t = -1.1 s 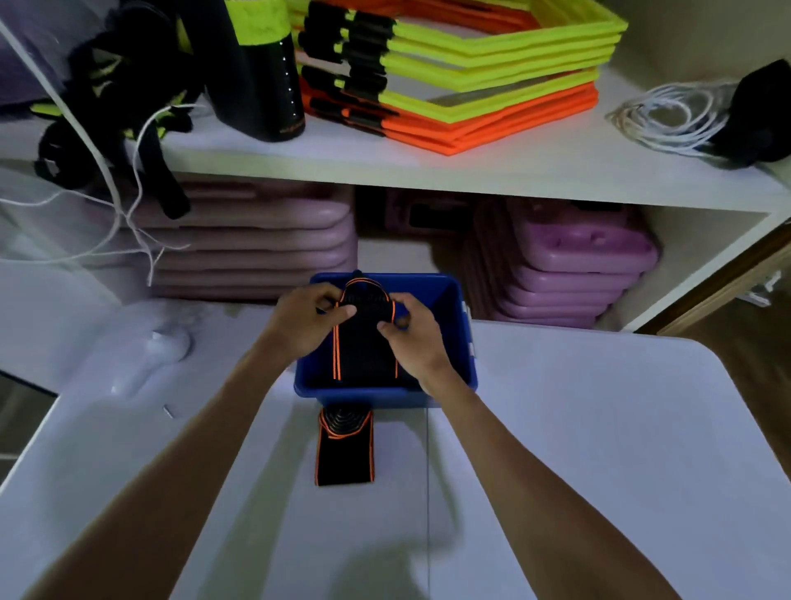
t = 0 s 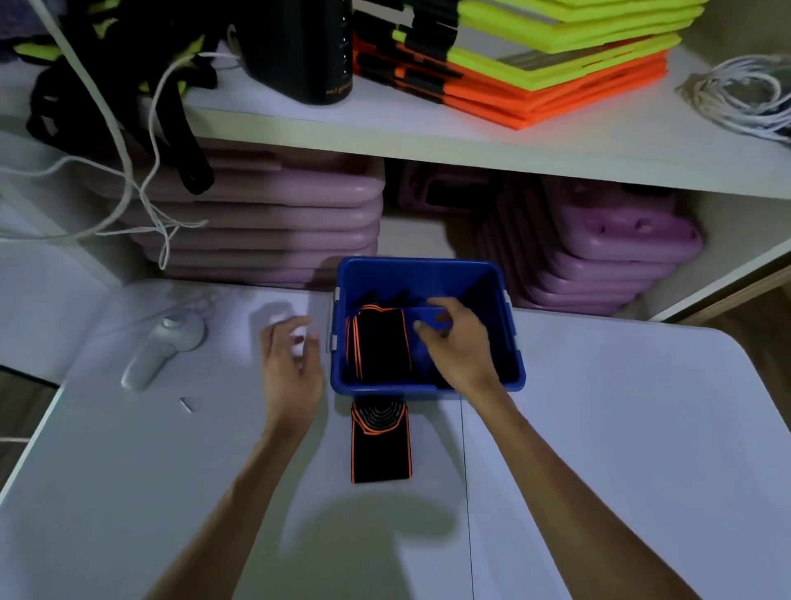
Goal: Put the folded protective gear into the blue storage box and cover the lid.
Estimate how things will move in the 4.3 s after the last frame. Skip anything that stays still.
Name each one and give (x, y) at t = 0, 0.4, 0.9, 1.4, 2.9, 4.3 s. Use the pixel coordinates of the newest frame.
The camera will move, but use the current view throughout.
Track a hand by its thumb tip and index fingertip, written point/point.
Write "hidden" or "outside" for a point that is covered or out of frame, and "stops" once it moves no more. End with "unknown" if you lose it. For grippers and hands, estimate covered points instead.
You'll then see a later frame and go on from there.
folded black brace with orange trim: (381, 442) (381, 441) (383, 458) (416, 433) (431, 336) hidden
left hand: (311, 333)/(309, 318) (356, 441)/(342, 413) (362, 481)/(361, 440) (401, 452)/(390, 414) (402, 320)/(414, 301) unknown
right hand: (419, 320)/(430, 298) (408, 446)/(409, 422) (407, 477)/(412, 440) (437, 437)/(443, 400) (444, 325)/(448, 303) unknown

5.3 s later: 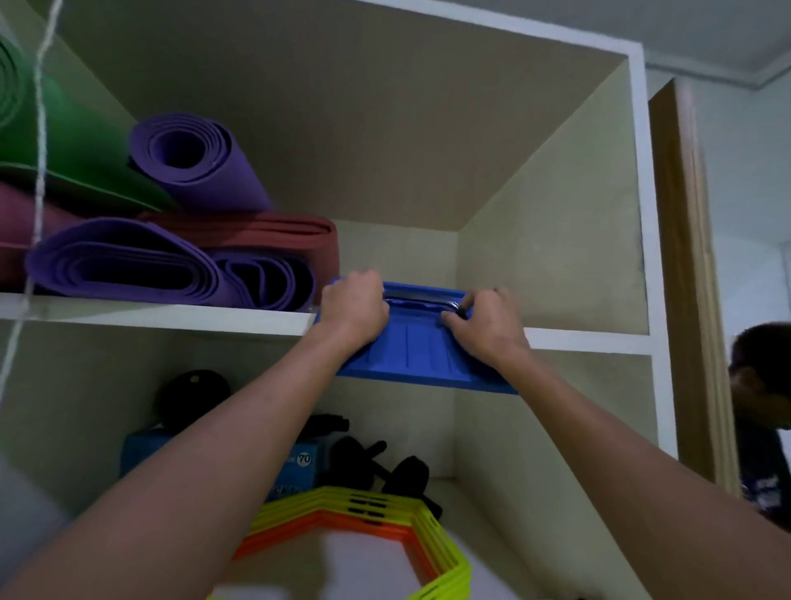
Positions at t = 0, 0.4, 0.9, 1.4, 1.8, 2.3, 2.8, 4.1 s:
blue box lid with black handle: (418, 338) (361, 401) outside outside outside outside outside outside
left hand: (381, 297)/(374, 288) (303, 359)/(311, 334) outside outside outside outside outside outside
right hand: (446, 312)/(459, 318) (402, 355)/(405, 330) outside outside outside outside outside outside

